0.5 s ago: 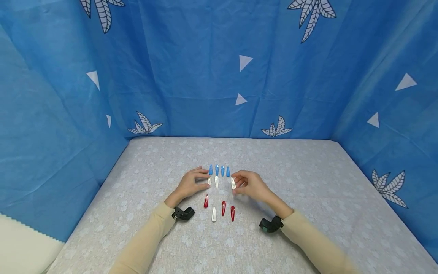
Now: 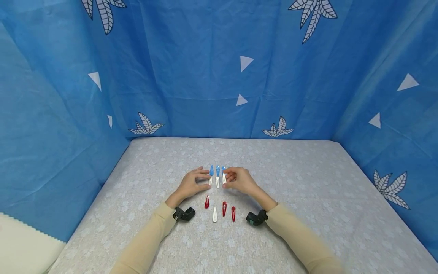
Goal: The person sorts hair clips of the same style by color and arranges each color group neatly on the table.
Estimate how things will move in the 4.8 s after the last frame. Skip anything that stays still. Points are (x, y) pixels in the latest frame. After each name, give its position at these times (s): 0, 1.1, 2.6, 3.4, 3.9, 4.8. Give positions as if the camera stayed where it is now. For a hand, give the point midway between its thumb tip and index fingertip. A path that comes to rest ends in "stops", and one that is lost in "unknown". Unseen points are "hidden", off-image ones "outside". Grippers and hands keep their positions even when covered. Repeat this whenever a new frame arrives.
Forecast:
right hand: (222, 180) (221, 183) (223, 186) (215, 209) (213, 214) (212, 218)

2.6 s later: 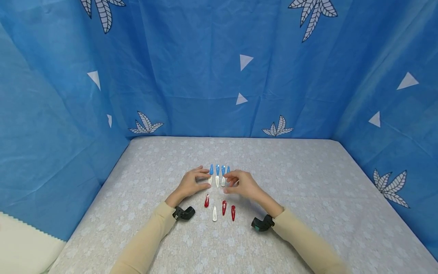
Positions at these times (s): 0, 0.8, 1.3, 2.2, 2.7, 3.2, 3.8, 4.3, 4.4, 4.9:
white snap hair clip: (215, 214) (215, 214) (215, 214) (214, 214) (215, 214) (215, 214) (219, 203) (228, 185) stops
right hand: (223, 185) (214, 208) (213, 213) (212, 217) (213, 218) (212, 218) (217, 205) (226, 187) (226, 185) (227, 183)

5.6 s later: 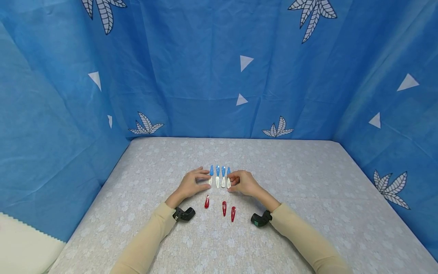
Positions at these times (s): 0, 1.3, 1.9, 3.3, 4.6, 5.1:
red snap hair clip: (224, 209) (224, 209) (224, 209) (224, 208) (224, 205) (219, 195)
left hand: (210, 183) (209, 177) (209, 185) (209, 202) stops
right hand: (227, 185) (229, 186) (229, 194) (222, 211) (221, 208) (217, 198)

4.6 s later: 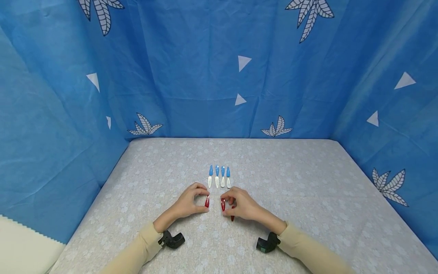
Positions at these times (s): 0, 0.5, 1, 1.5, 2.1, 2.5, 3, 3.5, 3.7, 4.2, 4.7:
red snap hair clip: (223, 205) (219, 195) stops
right hand: (220, 208) (216, 198) (216, 196) (215, 197) (215, 197) (223, 202) (230, 211) (230, 215) stops

